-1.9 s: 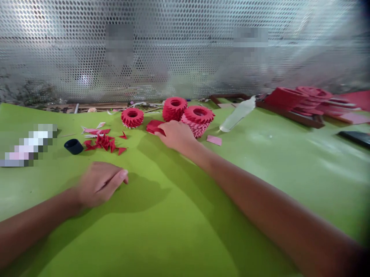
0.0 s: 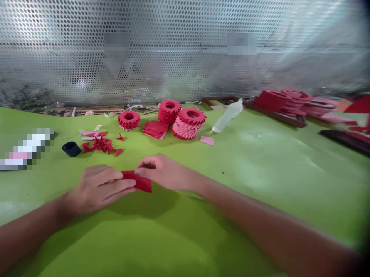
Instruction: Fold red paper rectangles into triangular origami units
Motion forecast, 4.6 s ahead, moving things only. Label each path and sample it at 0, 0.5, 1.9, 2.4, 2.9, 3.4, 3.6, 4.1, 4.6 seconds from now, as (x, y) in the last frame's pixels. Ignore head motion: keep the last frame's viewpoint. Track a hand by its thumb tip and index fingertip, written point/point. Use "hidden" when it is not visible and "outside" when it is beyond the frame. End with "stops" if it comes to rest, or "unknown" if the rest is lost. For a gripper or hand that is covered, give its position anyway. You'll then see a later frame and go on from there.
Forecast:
red paper piece: (138, 182) (134, 170) (132, 168) (137, 171) (135, 168) (134, 167) (135, 168) (136, 164) (134, 168)
left hand: (130, 185)/(134, 182) (130, 171)/(130, 171) (126, 165)/(130, 166) (130, 169)/(132, 170) (131, 171)/(131, 153) (133, 169)/(130, 156) (133, 171)/(130, 157) (129, 167)/(127, 153) (131, 171)/(124, 180)
right hand: (135, 169)/(136, 176) (138, 167)/(135, 172) (134, 167)/(131, 161) (136, 173)/(139, 180) (136, 171)/(138, 175) (136, 169)/(139, 174) (135, 170)/(140, 174) (138, 168)/(142, 173) (139, 173)/(146, 178)

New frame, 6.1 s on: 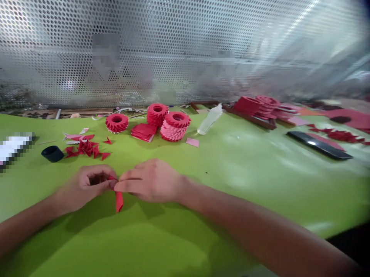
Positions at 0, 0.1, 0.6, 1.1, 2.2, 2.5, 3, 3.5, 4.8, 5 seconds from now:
red paper piece: (119, 198) (118, 198) (113, 190) (121, 178) (119, 170) (119, 171) (119, 171) (121, 174) (121, 166) (120, 166)
left hand: (117, 182)/(115, 186) (118, 182)/(116, 187) (119, 177)/(122, 186) (119, 173)/(119, 178) (115, 173)/(119, 172) (117, 174)/(119, 173) (116, 172)/(119, 172) (116, 175)/(119, 177) (115, 169)/(114, 174) (116, 169)/(113, 173)
right hand: (125, 186)/(115, 190) (124, 188)/(115, 192) (118, 187)/(116, 191) (125, 175)/(128, 179) (121, 170)/(123, 171) (123, 171)/(123, 172) (123, 172)/(122, 173) (122, 170)/(123, 173) (127, 162)/(120, 165) (123, 162)/(122, 166)

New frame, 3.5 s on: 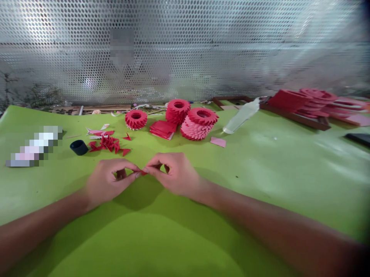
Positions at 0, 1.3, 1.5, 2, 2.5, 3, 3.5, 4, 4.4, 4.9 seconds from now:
red paper piece: (142, 172) (142, 164) (141, 164) (142, 163) (140, 174) (142, 170) (145, 171) (147, 169) (148, 169) (140, 157)
left hand: (138, 173)/(139, 175) (137, 167)/(134, 171) (138, 167)/(134, 171) (138, 167)/(136, 168) (142, 175)/(136, 180) (134, 175)/(136, 168) (139, 185)/(146, 179) (142, 189)/(149, 177) (141, 186)/(149, 179) (137, 173)/(131, 184)
right hand: (144, 168)/(145, 172) (149, 161)/(141, 163) (145, 160)/(143, 164) (146, 159)/(144, 167) (142, 181)/(138, 171) (154, 173)/(147, 173) (150, 169)/(150, 169) (148, 167)/(151, 167) (153, 161)/(149, 159) (147, 159)/(152, 159)

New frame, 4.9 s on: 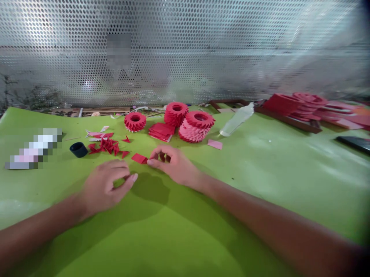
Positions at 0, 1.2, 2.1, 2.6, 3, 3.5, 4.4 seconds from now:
red paper piece: (139, 158) (140, 174) (138, 183) (139, 186) (141, 186) (135, 174) (140, 175)
left hand: (136, 175)/(130, 185) (140, 174)/(134, 187) (137, 172)/(132, 190) (138, 176)/(132, 193) (138, 176)/(132, 192) (131, 167)/(126, 184) (135, 173)/(137, 172)
right hand: (146, 160)/(151, 161) (143, 167)/(141, 165) (149, 180)/(140, 184) (136, 180)/(139, 183) (135, 180)/(141, 185) (145, 162)/(145, 169) (146, 182)/(142, 179)

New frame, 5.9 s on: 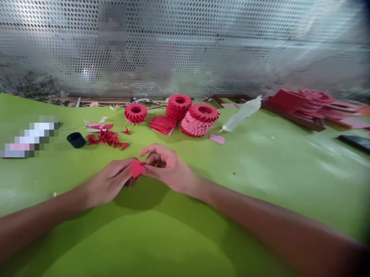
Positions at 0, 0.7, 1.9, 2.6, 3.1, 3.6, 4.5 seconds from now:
red paper piece: (137, 168) (140, 166) (139, 162) (142, 168) (145, 167) (145, 170) (145, 173)
left hand: (139, 166)/(138, 181) (140, 169)/(133, 182) (134, 165)/(135, 176) (139, 170)/(129, 181) (142, 167)/(138, 178) (146, 172)/(139, 180) (144, 174)/(136, 181)
right hand: (136, 171)/(139, 157) (140, 168)/(143, 166) (138, 174)/(142, 175) (141, 168)/(144, 172) (144, 163)/(150, 177) (143, 168)/(152, 180) (141, 170)/(147, 177)

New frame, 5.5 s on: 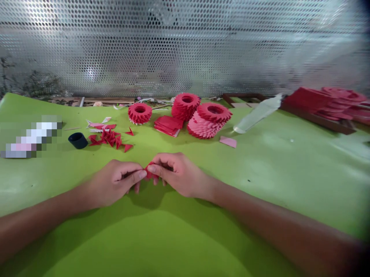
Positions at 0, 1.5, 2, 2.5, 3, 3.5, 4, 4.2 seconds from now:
red paper piece: (150, 171) (142, 167) (141, 167) (141, 171) (141, 170) (141, 167) (148, 170) (149, 171)
left hand: (147, 172)/(138, 188) (140, 167)/(137, 179) (141, 167)/(138, 179) (141, 170)/(135, 184) (140, 169)/(133, 183) (140, 168)/(133, 181) (141, 172)/(150, 170) (143, 173)/(150, 176)
right hand: (146, 166)/(151, 178) (153, 158)/(149, 177) (151, 161)/(149, 180) (147, 167)/(150, 177) (146, 167)/(147, 176) (147, 164)/(148, 174) (148, 159)/(151, 171) (147, 161)/(150, 170)

